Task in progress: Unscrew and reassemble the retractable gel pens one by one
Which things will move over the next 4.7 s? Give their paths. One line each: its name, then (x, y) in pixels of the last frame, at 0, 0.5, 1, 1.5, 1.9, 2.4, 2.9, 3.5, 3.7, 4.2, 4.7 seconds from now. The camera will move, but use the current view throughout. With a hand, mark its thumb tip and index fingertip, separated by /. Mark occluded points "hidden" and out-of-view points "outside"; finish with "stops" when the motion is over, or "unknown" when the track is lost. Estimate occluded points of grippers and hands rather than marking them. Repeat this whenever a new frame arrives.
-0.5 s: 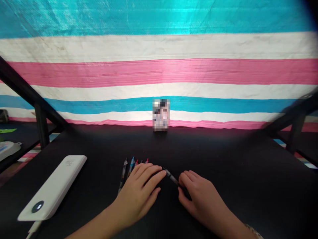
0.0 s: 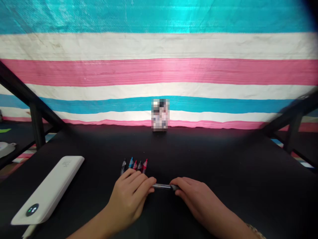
gray-grip gel pen: (163, 187) (161, 186) (160, 180) (159, 179) (159, 179) (160, 180) (160, 176) (164, 169) (163, 170) (161, 180) (159, 177)
left hand: (149, 185)/(157, 181) (146, 186)/(150, 191) (146, 182)/(154, 182) (144, 182)/(152, 182) (145, 181)/(152, 181) (146, 182)/(153, 182) (143, 174)/(147, 176) (137, 169)/(141, 170) (138, 170)/(142, 172) (146, 177)/(149, 178) (144, 174)/(148, 176)
right hand: (177, 189)/(171, 192) (185, 183)/(178, 192) (180, 174)/(186, 194) (177, 174)/(180, 184) (178, 174)/(178, 185) (177, 175)/(179, 187) (181, 175)/(182, 178) (192, 168)/(194, 171) (191, 168)/(192, 172) (179, 182)/(180, 182) (179, 182)/(178, 175)

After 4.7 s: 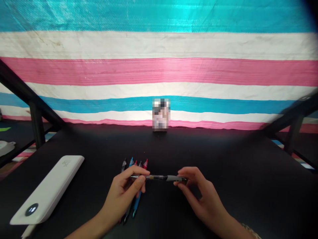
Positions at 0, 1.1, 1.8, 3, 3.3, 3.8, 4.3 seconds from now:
gray-grip gel pen: (159, 177) (160, 183) (161, 185) (147, 198) stops
left hand: (144, 175)/(148, 176) (146, 178)/(149, 180) (146, 179)/(150, 179) (150, 172)/(148, 163) (149, 170)/(147, 162) (150, 172)/(148, 161) (149, 170)/(147, 161)
right hand: (180, 183)/(178, 176) (179, 185)/(180, 194) (177, 188)/(180, 199) (174, 190)/(171, 199) stops

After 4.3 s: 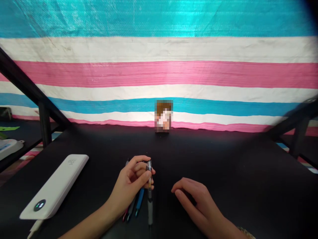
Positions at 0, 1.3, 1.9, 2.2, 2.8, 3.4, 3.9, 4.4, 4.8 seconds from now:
gray-grip gel pen: (150, 195) (150, 191) (169, 188) (182, 194) (184, 200) stops
gray-grip gel pen: hidden hidden hidden (157, 177) (152, 204) (151, 199) (150, 202) (159, 186) (161, 190)
blue gel pen: hidden (128, 184) (150, 170) (161, 173) (163, 198) stops
pink gel pen: (125, 216) (132, 191) (155, 174) (166, 172) (168, 200) stops
gray-grip gel pen: (132, 207) (138, 192) (160, 177) (171, 175) (172, 199) stops
red gel pen with blue grip: (141, 194) (143, 192) (165, 183) (176, 188) (178, 198) stops
left hand: (152, 169)/(150, 161) (138, 211)/(147, 179) (165, 213)/(175, 190) (179, 224)/(186, 192) (151, 177)/(162, 171) (140, 174)/(149, 175) (143, 188)/(153, 196) (152, 186)/(158, 180) (157, 192)/(161, 184)
right hand: (176, 189)/(174, 199) (185, 181)/(182, 190) (185, 179)/(182, 188) (185, 178)/(183, 189) (186, 175)/(184, 187) (190, 175)/(187, 183) (192, 173)/(187, 182) (181, 189)/(177, 196) (176, 187)/(176, 199)

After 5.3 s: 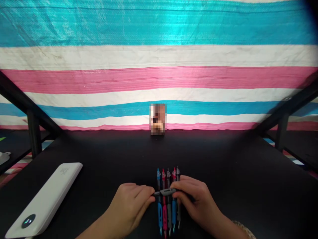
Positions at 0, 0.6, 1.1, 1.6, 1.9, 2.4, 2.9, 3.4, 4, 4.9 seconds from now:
gray-grip gel pen: (156, 194) (160, 178) (160, 178) (158, 179) (158, 178) (158, 178) (158, 178) (160, 173) (164, 170) (160, 177)
left hand: (153, 196)/(156, 197) (139, 179)/(145, 173) (140, 179)/(143, 177) (139, 179)/(142, 178) (139, 178)/(141, 178) (139, 179)/(141, 179) (138, 178)/(140, 177) (136, 173)/(138, 175) (132, 171)/(134, 173) (140, 176)/(141, 178)
right hand: (172, 190)/(170, 198) (180, 174)/(183, 193) (175, 180)/(175, 185) (178, 173)/(179, 185) (178, 174)/(179, 184) (178, 173)/(181, 186) (179, 172)/(179, 182) (186, 170)/(189, 173) (193, 169)/(195, 172) (182, 179)/(183, 179)

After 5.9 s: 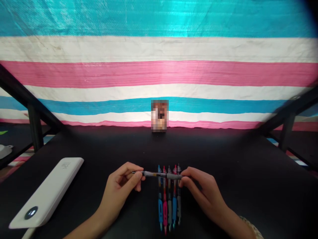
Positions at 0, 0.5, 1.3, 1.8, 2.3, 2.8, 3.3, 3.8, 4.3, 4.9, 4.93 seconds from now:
gray-grip gel pen: (159, 175) (154, 176) (148, 178) (152, 177) (160, 180) (157, 178) (150, 181) (140, 188) (137, 191) (132, 198) (131, 198)
left hand: (141, 171)/(141, 172) (139, 169)/(141, 170) (137, 166)/(139, 169) (140, 167)/(142, 173) (143, 171)/(144, 174) (140, 169)/(141, 174) (141, 170)/(139, 158) (138, 166)/(133, 157) (140, 167)/(137, 157) (141, 168)/(138, 162) (141, 168)/(139, 162)
right hand: (180, 177)/(180, 182) (183, 159)/(175, 161) (171, 130)/(167, 120) (177, 173)/(175, 175) (180, 176)/(182, 189) (176, 183)/(180, 196) (167, 194)/(163, 196) (174, 187)/(167, 186) (178, 176)/(171, 173) (167, 137)/(162, 127) (167, 137)/(162, 126)

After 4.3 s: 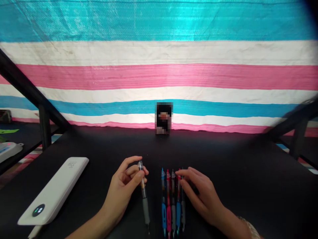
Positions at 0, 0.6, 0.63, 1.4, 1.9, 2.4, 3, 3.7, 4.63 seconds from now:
gray-grip gel pen: (144, 195) (138, 203) (138, 203) (139, 199) (135, 195) (137, 177) stops
left hand: (145, 169)/(142, 159) (146, 170)/(143, 164) (146, 170)/(143, 164) (146, 170)/(143, 163) (144, 171)/(145, 160) (157, 194)/(164, 193) (156, 192)/(162, 192) (158, 200)/(157, 207) (161, 202)/(163, 195)
right hand: (183, 181)/(176, 177) (171, 140)/(166, 129) (171, 139)/(167, 129) (180, 174)/(174, 156) (185, 178)/(179, 168) (189, 175)/(182, 166) (180, 191)/(175, 190) (176, 197)/(172, 202) (173, 200)/(173, 204)

